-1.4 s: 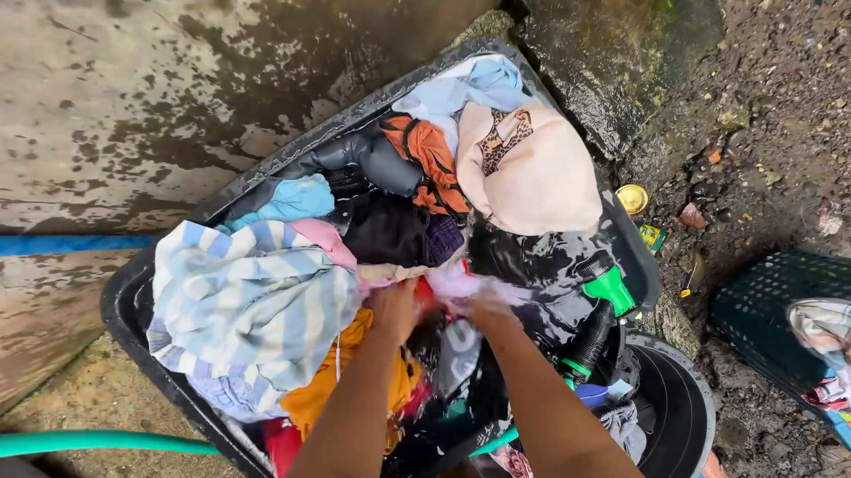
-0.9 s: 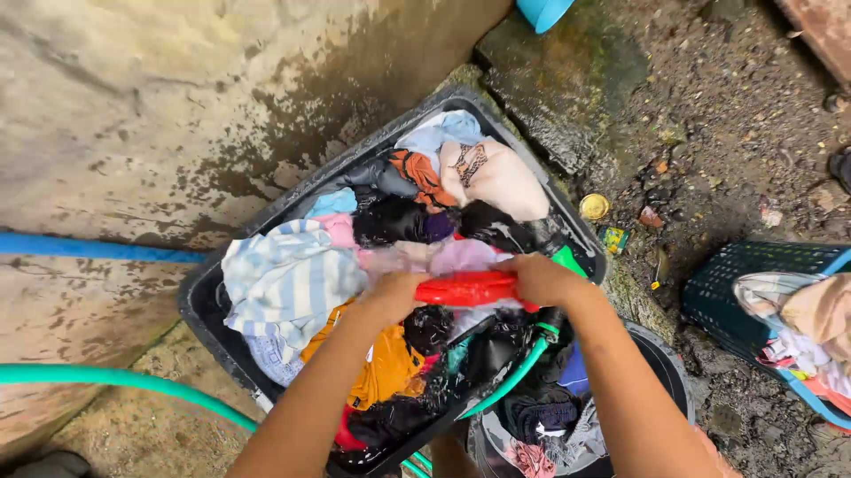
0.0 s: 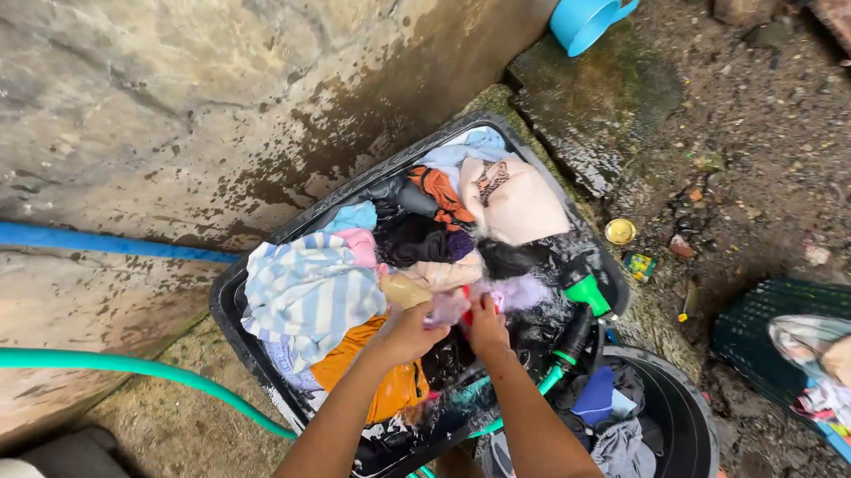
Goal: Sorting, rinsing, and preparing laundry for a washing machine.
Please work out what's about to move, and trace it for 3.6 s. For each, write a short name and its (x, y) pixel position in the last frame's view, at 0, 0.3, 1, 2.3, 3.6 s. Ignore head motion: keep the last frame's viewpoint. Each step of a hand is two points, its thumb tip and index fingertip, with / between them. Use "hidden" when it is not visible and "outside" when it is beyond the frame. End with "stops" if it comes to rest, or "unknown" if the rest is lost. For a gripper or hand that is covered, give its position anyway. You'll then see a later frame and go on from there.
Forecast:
pink and lavender garment with red trim: (479, 300) (444, 309) (537, 314) (358, 326) hidden
left hand: (447, 330)/(434, 307) (429, 336)/(413, 292) (508, 354)/(591, 276) (391, 243)/(371, 224) unknown
right hand: (472, 324)/(476, 296) (470, 303)/(474, 295) (603, 291)/(539, 283) (313, 463)/(279, 449) unknown

